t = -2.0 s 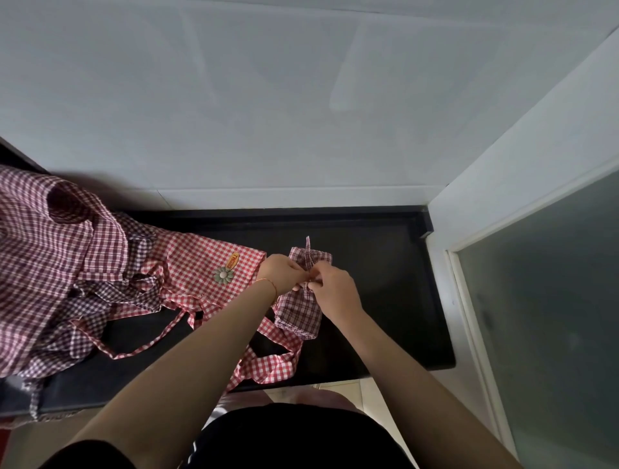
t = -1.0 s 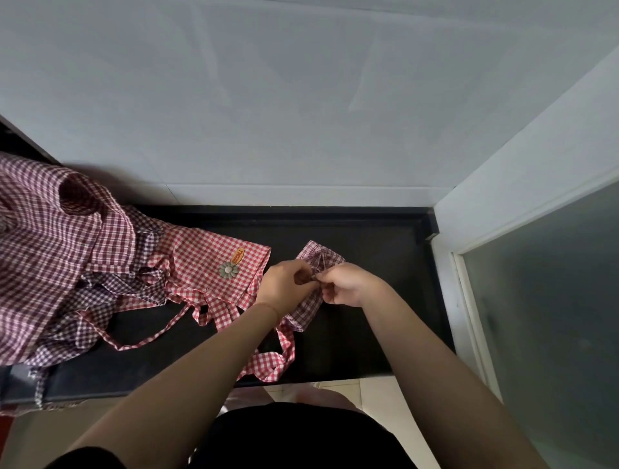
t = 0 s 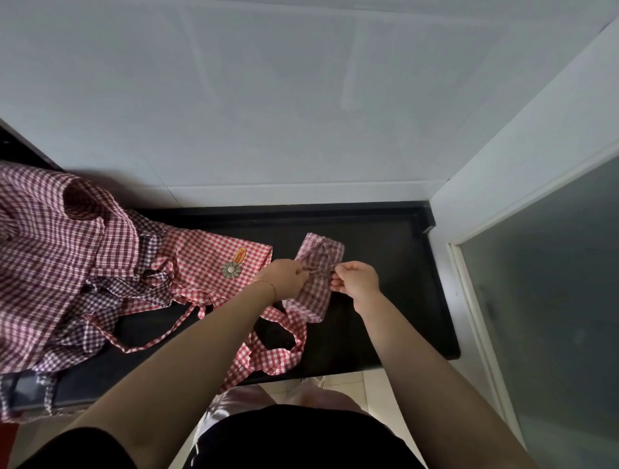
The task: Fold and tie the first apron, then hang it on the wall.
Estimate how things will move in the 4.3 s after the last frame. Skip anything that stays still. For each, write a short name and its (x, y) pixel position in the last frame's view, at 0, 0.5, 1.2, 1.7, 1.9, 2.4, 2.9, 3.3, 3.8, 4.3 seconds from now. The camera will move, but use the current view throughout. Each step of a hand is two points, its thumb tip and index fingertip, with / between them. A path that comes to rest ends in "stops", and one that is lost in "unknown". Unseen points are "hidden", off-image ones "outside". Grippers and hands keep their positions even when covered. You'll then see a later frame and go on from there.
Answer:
rolled maroon plaid apron: (315, 278) (309, 276) (302, 181) outside hidden hidden hidden hidden hidden hidden
left hand: (307, 270)/(300, 282) (308, 254)/(287, 244) (296, 144)/(290, 138) unknown
right hand: (336, 271)/(333, 270) (325, 263)/(327, 265) (327, 157)/(318, 146) outside unknown

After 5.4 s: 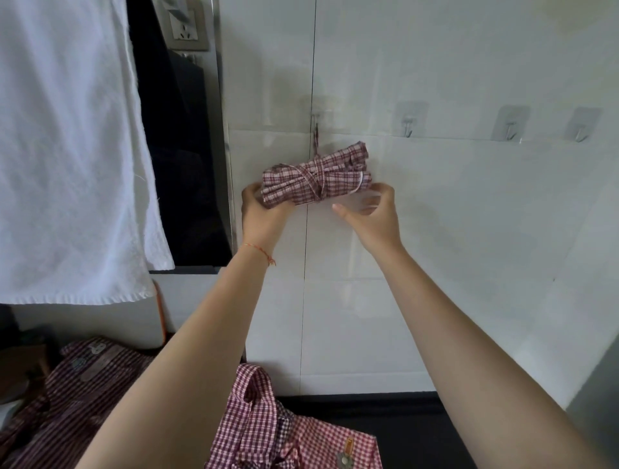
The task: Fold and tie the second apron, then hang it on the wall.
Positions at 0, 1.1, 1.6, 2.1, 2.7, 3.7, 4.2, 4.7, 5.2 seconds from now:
dark red plaid apron with zip pocket: (92, 396) (92, 396) (92, 396) (92, 396) (154, 411) (373, 432) (375, 455) (415, 438) (409, 447)
bright red gingham apron with flower: (334, 445) (328, 457) (343, 451) outside stops
left hand: (291, 197)/(267, 183) (304, 456)/(305, 437) (304, 444)/(291, 420) (270, 387)/(250, 367) (254, 378)/(257, 374) (324, 401)/(322, 379) outside/(357, 464) outside (339, 444)/(343, 457)
right hand: (333, 205)/(367, 187) outside/(342, 462) (373, 434)/(374, 435) (336, 412)/(334, 422) (288, 396)/(288, 391) (447, 376)/(477, 364) outside (479, 426)/(476, 421) outside

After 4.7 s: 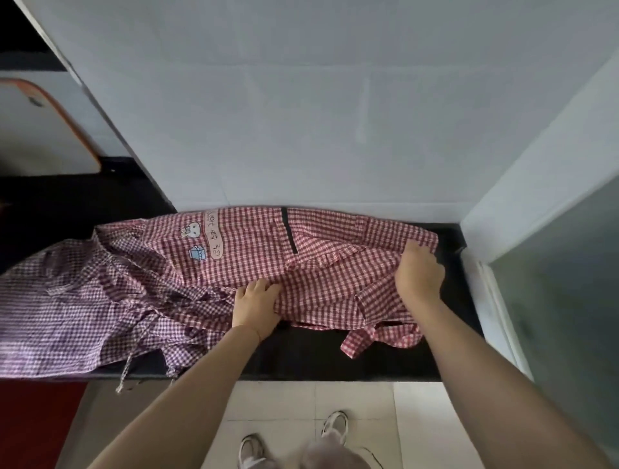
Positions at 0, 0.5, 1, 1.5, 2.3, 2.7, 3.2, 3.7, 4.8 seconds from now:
dark red plaid apron with zip pocket: (305, 266) (289, 272) (290, 284) (313, 247) (317, 262) (317, 259) (312, 264) (315, 242) (229, 253)
left hand: (278, 308)/(280, 285) (244, 265)/(249, 275) (248, 204)/(257, 204) (217, 157)/(218, 138) (287, 289)/(288, 291) (270, 264)/(266, 263) (262, 285)/(263, 290) (239, 209)/(255, 193) (146, 147)/(153, 150)
right hand: (409, 256)/(409, 251) (377, 293)/(377, 297) (340, 273)/(346, 265) (421, 169)/(432, 144) (376, 272)/(374, 288) (390, 288)/(387, 290) (388, 304)/(392, 312) (421, 215)/(437, 193) (420, 141)/(411, 149)

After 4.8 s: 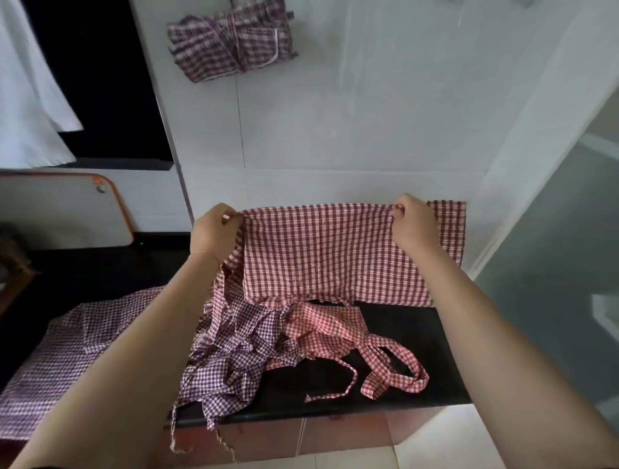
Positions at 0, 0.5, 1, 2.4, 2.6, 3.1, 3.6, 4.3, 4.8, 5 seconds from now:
dark red plaid apron with zip pocket: (324, 254) (339, 315) (355, 314) (328, 341) (314, 336) (297, 335) (283, 320) (312, 347) (336, 342) (341, 346)
left hand: (238, 213)/(238, 215) (278, 262)/(272, 266) (290, 273)/(290, 281) (247, 334)/(241, 334) (240, 309)/(235, 316) (228, 323)/(224, 314) (233, 271)/(228, 275) (318, 316)/(314, 307) (320, 346)/(321, 348) (326, 374)/(325, 373)
right hand: (402, 207)/(396, 212) (404, 266)/(412, 267) (403, 274)/(403, 283) (296, 302)/(295, 298) (303, 295)/(300, 290) (288, 286)/(309, 272) (266, 272)/(266, 271) (360, 340)/(362, 345) (396, 351)/(397, 354) (407, 379)/(397, 366)

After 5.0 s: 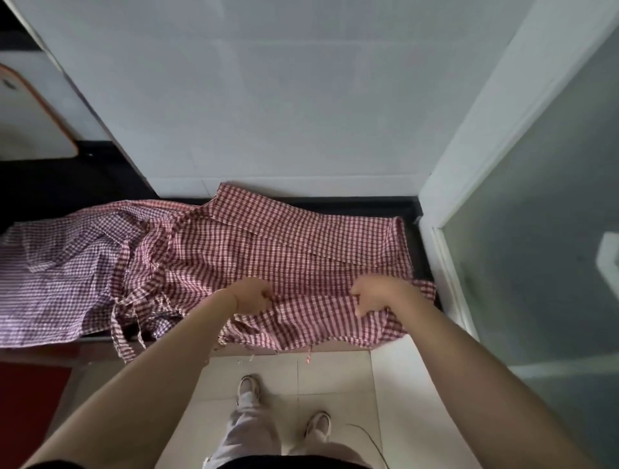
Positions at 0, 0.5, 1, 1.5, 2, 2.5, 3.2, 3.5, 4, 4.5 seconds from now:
dark red plaid apron with zip pocket: (285, 276) (284, 303) (282, 287) (278, 270) (288, 278) (280, 276) (281, 273) (281, 273) (281, 273) (270, 280)
left hand: (268, 303)/(270, 301) (266, 277)/(269, 263) (259, 255)/(262, 236) (262, 192)/(267, 178) (282, 262)/(274, 216) (261, 235)/(256, 215) (286, 248)/(278, 224) (287, 248)/(279, 225) (278, 289)/(280, 302) (256, 332)/(258, 338)
right hand: (355, 312)/(351, 297) (332, 295)/(348, 290) (373, 229)/(373, 224) (312, 265)/(332, 234) (341, 236)/(370, 213) (314, 248)/(343, 217) (296, 243)/(305, 221) (365, 246)/(386, 233) (315, 299)/(321, 264) (320, 329)/(318, 346)

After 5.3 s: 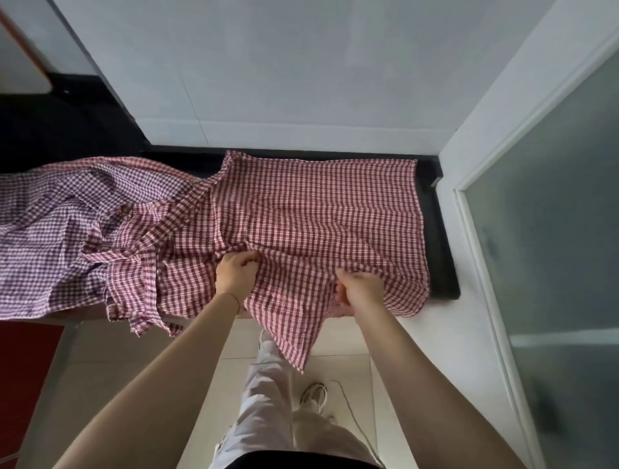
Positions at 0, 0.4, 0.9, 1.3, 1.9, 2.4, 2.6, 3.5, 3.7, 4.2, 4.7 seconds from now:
dark red plaid apron with zip pocket: (285, 242) (284, 241) (282, 242) (283, 242) (283, 229) (284, 227) (286, 226) (293, 265) (298, 242) (308, 229) (303, 222)
left hand: (253, 260)/(257, 253) (274, 302)/(265, 269) (260, 297)/(255, 299) (244, 237)/(245, 240) (288, 286)/(274, 253) (240, 255)/(253, 256) (230, 241)/(248, 230) (202, 231)/(210, 243) (217, 184)/(224, 191) (249, 163)/(251, 169) (294, 193)/(285, 172)
right hand: (339, 273)/(338, 283) (314, 299)/(325, 259) (325, 291)/(329, 290) (328, 242)/(329, 237) (321, 267)/(318, 238) (368, 254)/(372, 252) (392, 244)/(398, 243) (405, 248)/(421, 254) (392, 203)/(416, 202) (373, 172)/(373, 174) (349, 186)/(373, 165)

